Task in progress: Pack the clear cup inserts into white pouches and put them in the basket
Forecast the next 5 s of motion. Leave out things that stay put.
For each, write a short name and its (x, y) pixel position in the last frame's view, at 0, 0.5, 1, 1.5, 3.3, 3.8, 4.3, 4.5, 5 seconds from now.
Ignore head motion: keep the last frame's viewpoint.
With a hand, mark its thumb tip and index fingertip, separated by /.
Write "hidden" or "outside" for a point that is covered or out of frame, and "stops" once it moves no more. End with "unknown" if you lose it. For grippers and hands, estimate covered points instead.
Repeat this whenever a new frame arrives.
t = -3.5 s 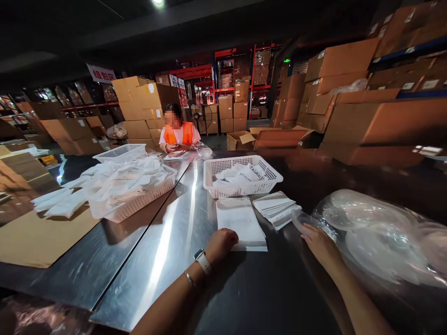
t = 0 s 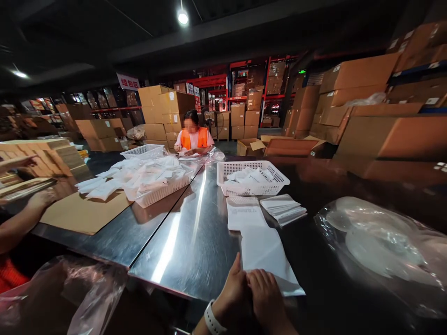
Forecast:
white pouch: (268, 260) (267, 266) (265, 273) (260, 270) (264, 257) (262, 252) (254, 175) (253, 168) (262, 170)
white perforated plastic basket: (251, 179) (251, 179) (251, 179) (251, 179) (251, 179) (251, 179) (251, 179) (251, 179) (264, 175)

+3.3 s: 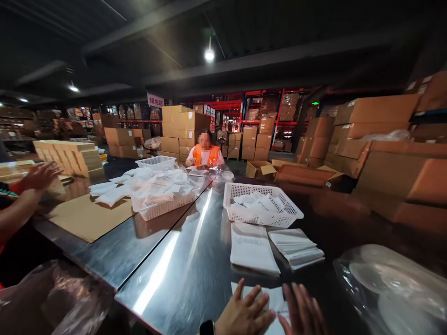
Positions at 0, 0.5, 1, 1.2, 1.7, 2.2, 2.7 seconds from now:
white pouch: (270, 307) (267, 299) (264, 203) (262, 194) (271, 197) hidden hidden
white perforated plastic basket: (261, 206) (261, 206) (261, 206) (261, 206) (273, 203) (318, 216) (318, 214)
left hand: (271, 332)/(274, 311) (249, 269)/(250, 249) (249, 266)/(247, 265) (246, 261)/(245, 266) stops

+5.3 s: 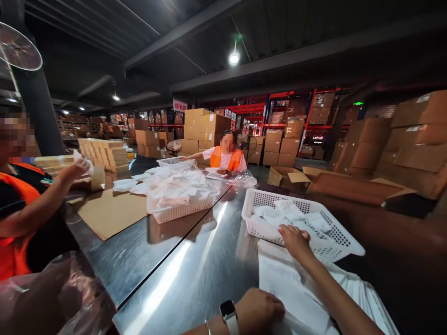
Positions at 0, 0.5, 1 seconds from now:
white pouch: (293, 296) (301, 332) (276, 317)
left hand: (276, 326)/(276, 324) (269, 302)/(283, 315) (302, 316)/(288, 300)
right hand: (281, 229)/(277, 229) (302, 316)/(290, 314) outside

